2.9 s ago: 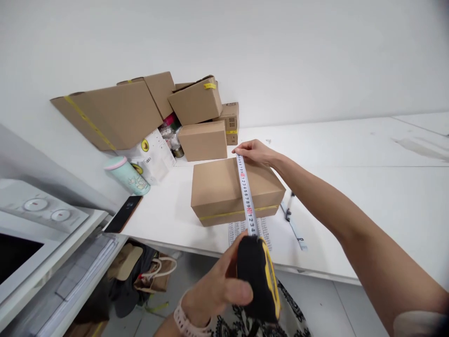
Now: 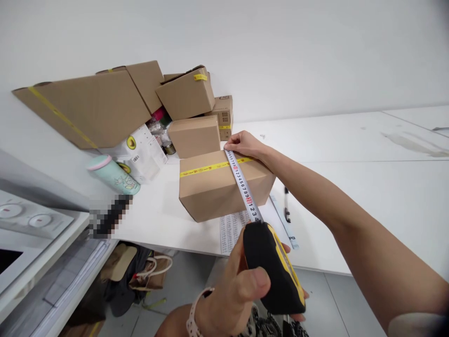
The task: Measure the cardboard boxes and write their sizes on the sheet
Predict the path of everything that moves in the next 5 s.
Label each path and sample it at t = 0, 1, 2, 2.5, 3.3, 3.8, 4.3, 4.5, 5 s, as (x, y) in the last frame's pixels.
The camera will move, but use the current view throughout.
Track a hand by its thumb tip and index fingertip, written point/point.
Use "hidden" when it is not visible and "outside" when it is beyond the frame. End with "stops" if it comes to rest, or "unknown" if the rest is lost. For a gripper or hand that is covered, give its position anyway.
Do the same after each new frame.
yellow and black tape measure: (272, 268) hidden (165, 216) (169, 195) (175, 168) stops
black and clear pen: (287, 205) (287, 205) (287, 205) (287, 199) (286, 181) (282, 189) (278, 187) (279, 189) (277, 191)
right hand: (224, 147)/(229, 151) (271, 122)/(263, 136) (253, 177)/(254, 165) (277, 188)/(286, 190) (295, 184)/(299, 182) (262, 197)/(266, 200) (262, 196)/(269, 203) stops

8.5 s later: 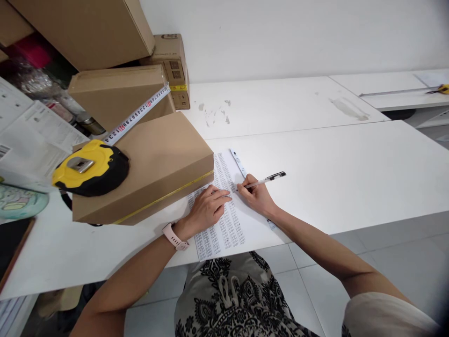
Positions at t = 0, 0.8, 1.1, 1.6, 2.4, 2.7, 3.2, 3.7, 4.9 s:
yellow and black tape measure: (91, 168) (91, 168) (91, 168) (91, 168) (91, 168) (91, 168) (91, 168) (91, 168) (33, 214)
black and clear pen: (261, 182) (261, 182) (261, 182) (261, 181) (261, 181) (261, 181) (272, 178) (259, 182) (272, 209)
left hand: (222, 202)/(234, 200) (223, 201)/(234, 200) (223, 201)/(233, 200) (223, 202)/(233, 199) (223, 202)/(234, 200) (222, 202)/(234, 200) (222, 201)/(234, 200) (135, 189)/(81, 161) (5, 213)/(13, 206)
right hand: (237, 186)/(245, 191) (238, 185)/(246, 191) (238, 185)/(247, 190) (238, 185)/(247, 190) (239, 185)/(248, 190) (239, 184)/(247, 189) (245, 177)/(250, 182) (268, 173)/(255, 162) (213, 122)/(201, 117)

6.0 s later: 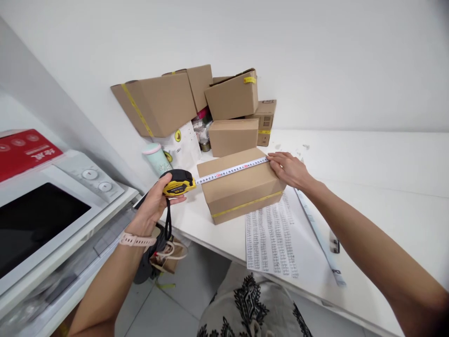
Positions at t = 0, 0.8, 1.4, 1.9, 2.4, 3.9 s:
yellow and black tape measure: (177, 183) (181, 227) (280, 315) (279, 260) (290, 257) (290, 256)
left hand: (172, 175)/(178, 178) (162, 226)/(175, 214) outside/(270, 259) (285, 260)/(284, 232) (298, 263)/(292, 231) (298, 261)/(294, 228)
right hand: (272, 160)/(265, 159) (336, 122)/(315, 111) (263, 150)/(258, 137) (234, 154)/(233, 156) (231, 156)/(233, 156) (231, 157)/(233, 156)

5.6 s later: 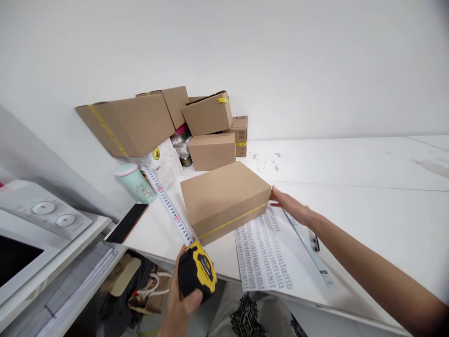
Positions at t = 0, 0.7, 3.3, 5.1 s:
yellow and black tape measure: hidden (226, 253) (176, 247) (200, 176)
cardboard box with yellow tape stripe: (226, 200) (232, 192) (222, 188) (222, 188)
black and clear pen: (314, 240) (314, 240) (314, 240) (314, 211)
right hand: (271, 184)/(259, 190) (252, 157)/(253, 149) (279, 157)/(271, 151) (326, 203)/(320, 204)

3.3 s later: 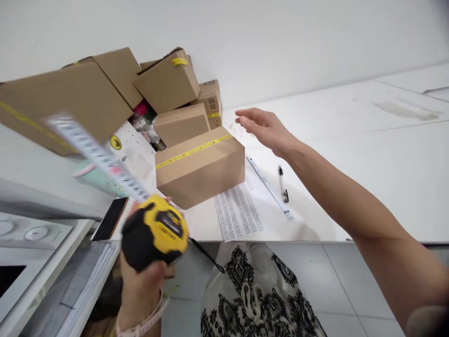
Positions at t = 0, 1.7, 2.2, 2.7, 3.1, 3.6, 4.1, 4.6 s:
yellow and black tape measure: (155, 233) (171, 160) stops
black and clear pen: (283, 183) (284, 169) (295, 158) (295, 162) (284, 181) (274, 172) (276, 178) (276, 180)
right hand: (237, 123)/(232, 117) (293, 161)/(288, 162) (285, 162)/(287, 159) (277, 163)/(282, 165) (260, 178)/(259, 188) (252, 179)/(261, 185) (253, 182)/(260, 187) (253, 184)/(259, 187)

